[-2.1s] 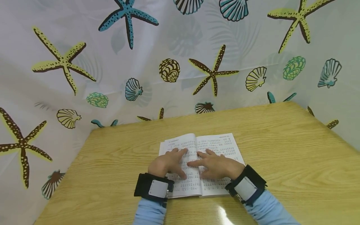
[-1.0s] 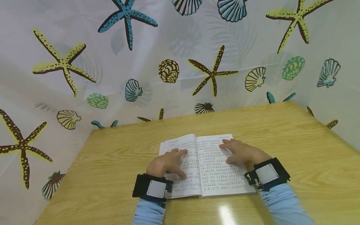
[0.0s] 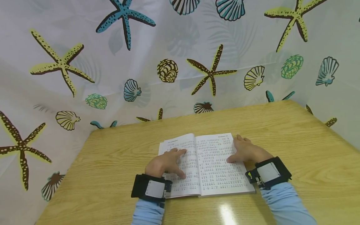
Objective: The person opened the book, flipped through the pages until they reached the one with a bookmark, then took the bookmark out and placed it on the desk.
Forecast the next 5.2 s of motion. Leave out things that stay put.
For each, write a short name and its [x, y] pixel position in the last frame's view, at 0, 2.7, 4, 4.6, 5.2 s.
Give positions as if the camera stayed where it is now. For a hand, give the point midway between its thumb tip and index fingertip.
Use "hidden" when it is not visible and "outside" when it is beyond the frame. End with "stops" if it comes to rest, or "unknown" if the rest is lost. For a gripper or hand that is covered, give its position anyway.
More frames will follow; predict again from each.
left hand: [187, 161] [179, 152] [179, 165] [184, 164] [184, 167]
right hand: [229, 148] [193, 170] [193, 169] [193, 169] [196, 164]

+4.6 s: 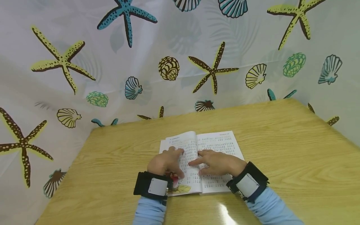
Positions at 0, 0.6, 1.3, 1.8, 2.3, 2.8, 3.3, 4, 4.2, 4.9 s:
left hand: [185, 162] [185, 165] [188, 163] [188, 162] [188, 162] [188, 161] [188, 161] [186, 158] [179, 155] [181, 159]
right hand: [195, 167] [197, 162] [226, 150] [231, 148] [232, 151] [229, 145] [234, 149] [200, 147] [200, 159] [197, 164]

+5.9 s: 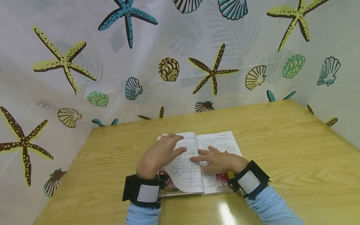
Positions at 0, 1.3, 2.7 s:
left hand: [185, 142] [186, 159] unknown

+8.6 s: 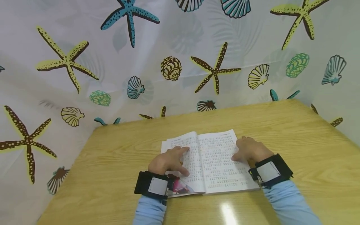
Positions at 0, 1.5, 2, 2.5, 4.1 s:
left hand: [190, 159] [190, 159] [186, 160] [181, 139] [192, 158]
right hand: [234, 153] [211, 143] [196, 165] [196, 166] [209, 159]

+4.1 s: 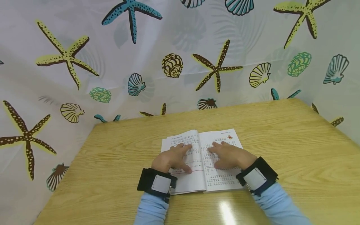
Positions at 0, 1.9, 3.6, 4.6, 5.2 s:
left hand: [193, 156] [193, 156] [183, 154] [188, 146] [185, 138]

